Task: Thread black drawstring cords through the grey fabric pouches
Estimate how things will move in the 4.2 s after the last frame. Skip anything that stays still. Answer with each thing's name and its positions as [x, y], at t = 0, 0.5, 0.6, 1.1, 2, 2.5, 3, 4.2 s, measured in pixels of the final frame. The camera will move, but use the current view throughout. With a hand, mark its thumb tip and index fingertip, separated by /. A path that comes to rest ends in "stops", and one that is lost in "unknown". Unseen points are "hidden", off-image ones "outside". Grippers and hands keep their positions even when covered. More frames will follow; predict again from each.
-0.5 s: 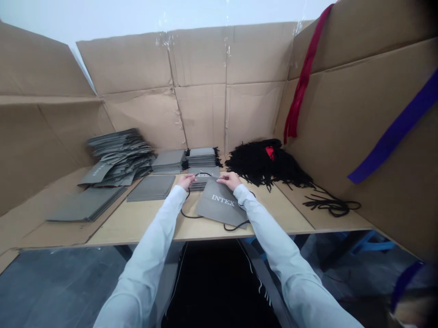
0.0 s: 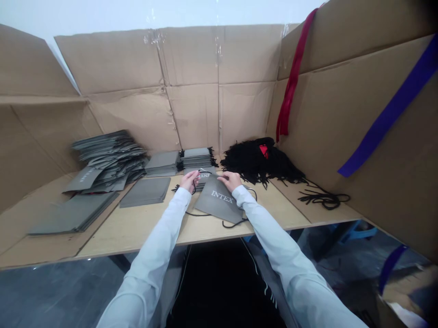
grey INTEX fabric pouch: [220, 198] [219, 198] [220, 199] [220, 203] [224, 206] [221, 197] [226, 196] [226, 196]
black drawstring cord: [191, 214] [193, 215] [193, 215] [190, 214] [192, 218] [196, 218] [199, 223] [206, 225]
left hand: [199, 173]/[199, 172] [198, 172]/[198, 171] [198, 172]/[199, 170] [200, 175]/[198, 170] [206, 180]/[204, 181] [200, 178]/[191, 180] [200, 180]/[196, 180] [207, 185]/[195, 180]
right hand: [218, 178]/[219, 178] [217, 179]/[218, 179] [217, 179]/[217, 179] [215, 183]/[215, 182] [215, 187]/[214, 186] [228, 171]/[229, 171] [240, 169]/[243, 167] [254, 164]/[257, 164]

